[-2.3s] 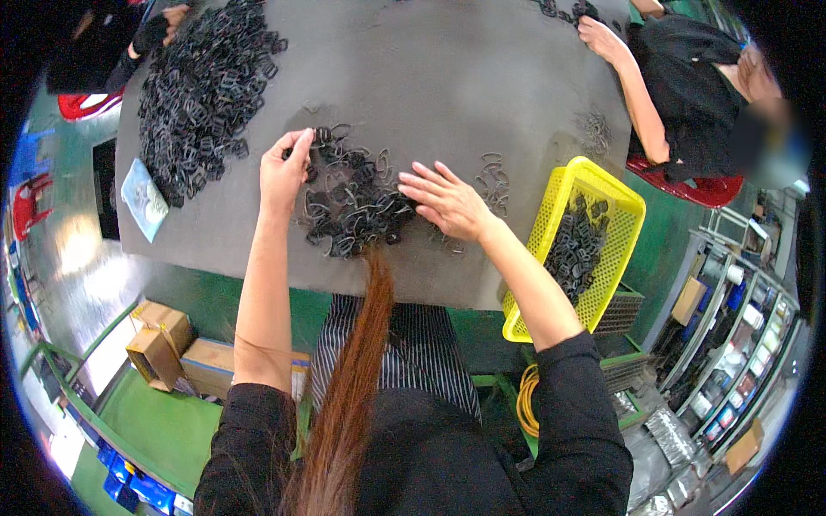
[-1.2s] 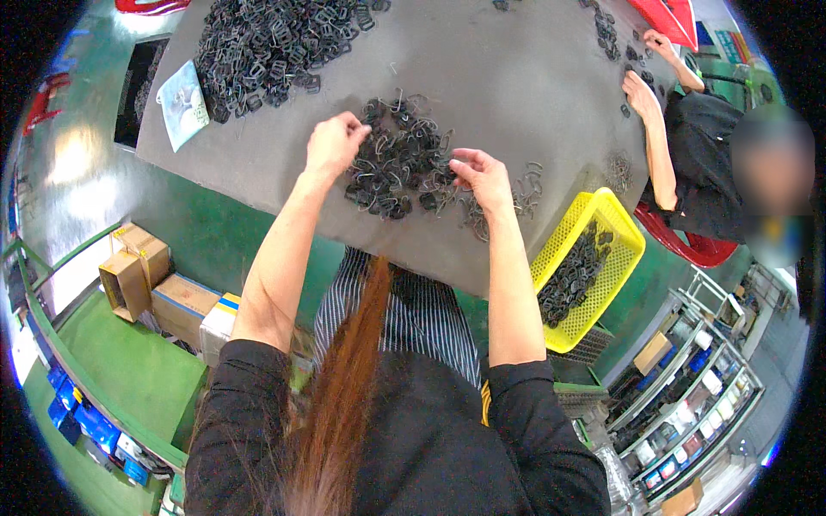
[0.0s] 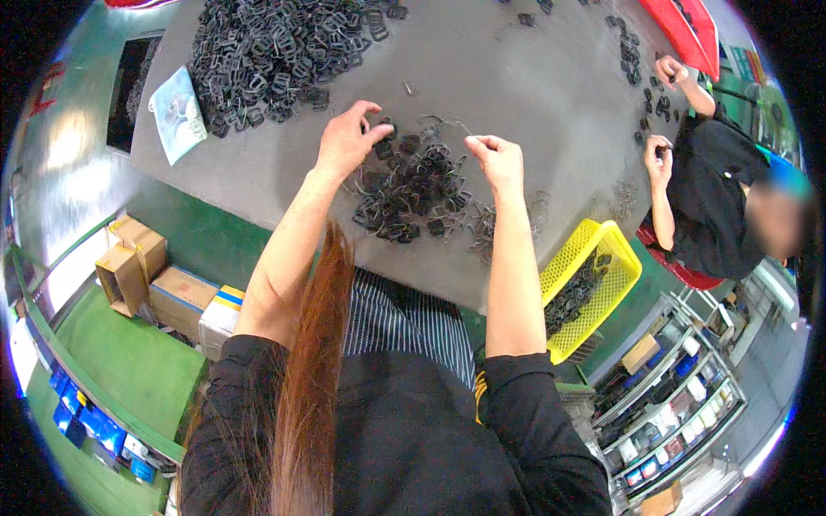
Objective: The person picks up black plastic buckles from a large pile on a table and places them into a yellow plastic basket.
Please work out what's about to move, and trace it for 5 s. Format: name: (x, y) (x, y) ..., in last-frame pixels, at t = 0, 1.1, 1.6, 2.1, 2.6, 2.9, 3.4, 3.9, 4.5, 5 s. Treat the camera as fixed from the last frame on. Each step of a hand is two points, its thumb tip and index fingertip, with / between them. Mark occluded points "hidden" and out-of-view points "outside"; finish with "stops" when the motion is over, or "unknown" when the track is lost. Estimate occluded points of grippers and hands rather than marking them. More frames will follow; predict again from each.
handful of black plastic buckles: (366, 129) (377, 146) (333, 177) (343, 161) (437, 95) (483, 69) (442, 109) (445, 127) (448, 147) hidden
handful of black plastic buckles: hidden (407, 141) (466, 180) (510, 156) (500, 97) (536, 137) (518, 150) (535, 166) (500, 152) hidden
left hand: (386, 127)/(375, 118) (386, 151)/(374, 138) (351, 146)/(362, 149) (358, 125)/(364, 134) (471, 80)/(463, 64) (490, 75)/(485, 59) (464, 101)/(462, 109) (461, 169)/(446, 157) (456, 156)/(445, 162) (589, 307)/(593, 269)
right hand: (465, 144)/(468, 143) (405, 152)/(418, 134) (450, 160)/(446, 161) (505, 128)/(494, 128) (494, 102)/(504, 99) (550, 117)/(528, 116) (503, 149)/(500, 147) (530, 170)/(525, 159) (500, 162)/(509, 160) (585, 316)/(600, 311)

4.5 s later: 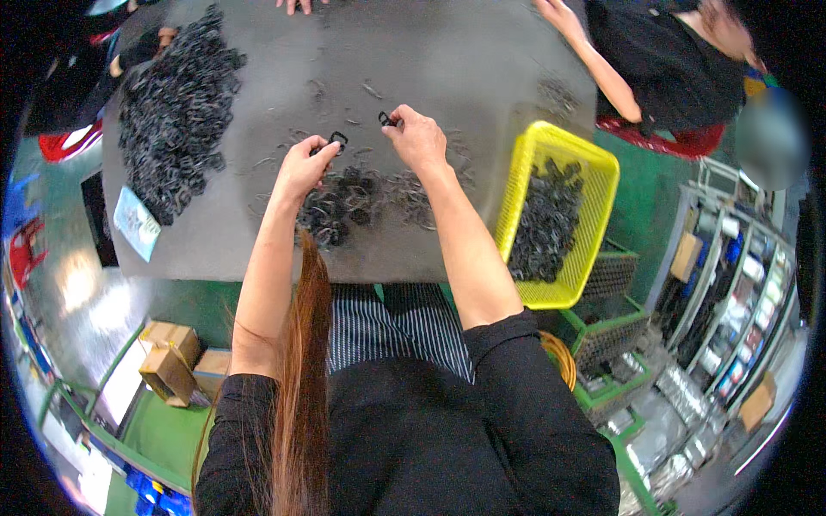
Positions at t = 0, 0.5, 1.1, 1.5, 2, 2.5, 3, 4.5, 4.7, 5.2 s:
handful of black plastic buckles: hidden hidden (331, 156) (272, 171) (285, 173) (297, 175) (298, 189) (291, 192) (302, 180) (327, 197)
handful of black plastic buckles: hidden hidden hidden (407, 181) (365, 174) (328, 177) (332, 177) (416, 154) (409, 158) (399, 145)
left hand: (340, 147)/(337, 156) (558, 227)/(545, 185) (336, 160)/(323, 153) (264, 155)/(278, 153) (295, 173)/(292, 176) (291, 174)/(293, 178) (293, 184)/(289, 196) (295, 161)/(299, 168) (321, 170)/(313, 175) (340, 195)/(338, 194)
right hand: (391, 130)/(402, 122) (571, 239)/(585, 227) (369, 175)/(378, 163) (397, 162)/(393, 163) (362, 174)/(369, 172) (329, 187)/(335, 165) (333, 184)/(337, 167) (410, 149)/(406, 135) (388, 162)/(398, 157) (395, 159)/(405, 147)

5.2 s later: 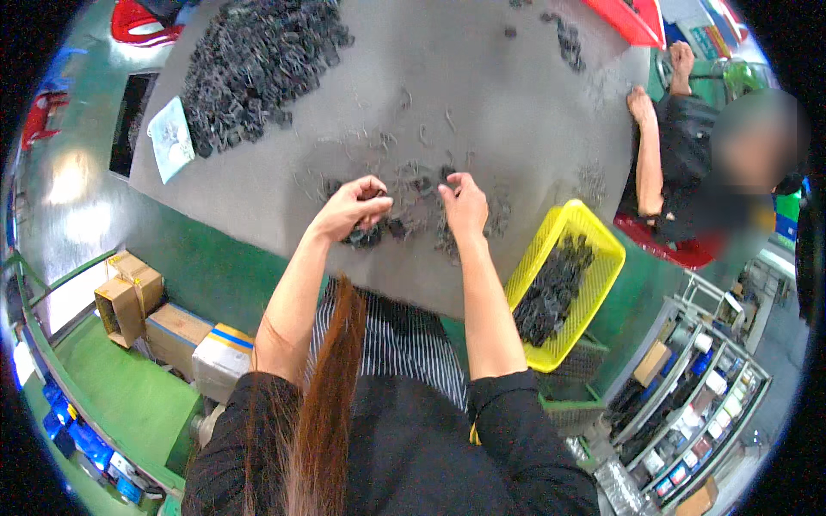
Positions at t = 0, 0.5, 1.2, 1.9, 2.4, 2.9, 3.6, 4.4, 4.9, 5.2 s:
handful of black plastic buckles: (376, 197) (421, 185) (397, 203) (373, 220) (294, 211) (299, 203) (321, 190) (299, 194) (364, 177) (398, 170)
handful of black plastic buckles: (449, 178) (462, 181) (434, 177) (391, 223) (368, 237) (417, 190) (412, 137) (413, 169) (405, 179) (466, 219)
left hand: (389, 200)/(386, 199) (432, 196)/(421, 177) (426, 167)/(425, 168) (378, 226)/(368, 216) (297, 190)/(305, 202) (302, 180)/(312, 177) (333, 191)/(323, 181) (300, 166)/(307, 180) (392, 185)/(391, 183) (401, 159)/(406, 173)
right hand: (441, 189)/(453, 182) (467, 177)/(466, 177) (439, 179)/(440, 184) (387, 229)/(399, 218) (374, 246)/(369, 245) (410, 169)/(401, 165) (406, 123)/(404, 124) (412, 166)/(422, 158) (411, 174)/(415, 176) (448, 171)/(447, 171)

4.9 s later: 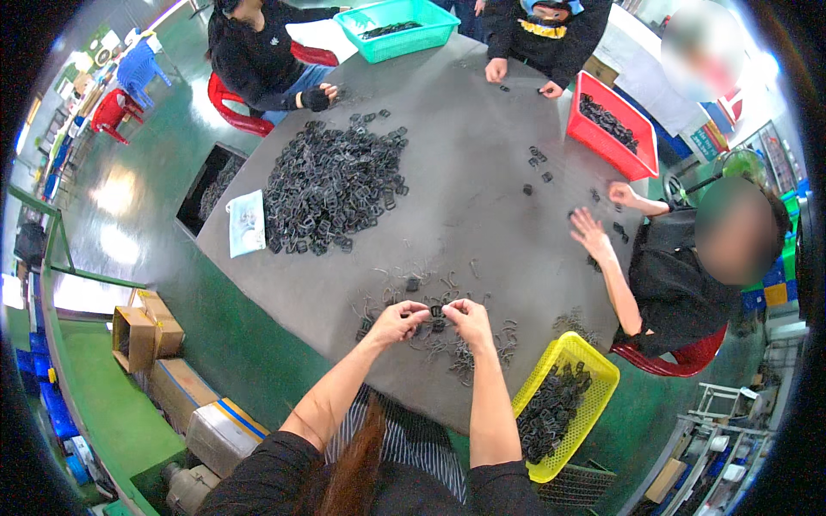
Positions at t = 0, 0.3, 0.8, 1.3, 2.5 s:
handful of black plastic buckles: (408, 304) (434, 303) hidden hidden hidden
handful of black plastic buckles: (439, 311) (483, 348) (551, 405) hidden hidden
left hand: (428, 314)/(427, 312) (438, 294)/(440, 306) (537, 363)/(529, 368) (422, 290)/(418, 283) (418, 298)/(422, 287)
right hand: (444, 308)/(447, 310) (473, 308)/(473, 308) (569, 386)/(555, 389) (472, 346)/(472, 340) (472, 337)/(478, 334)

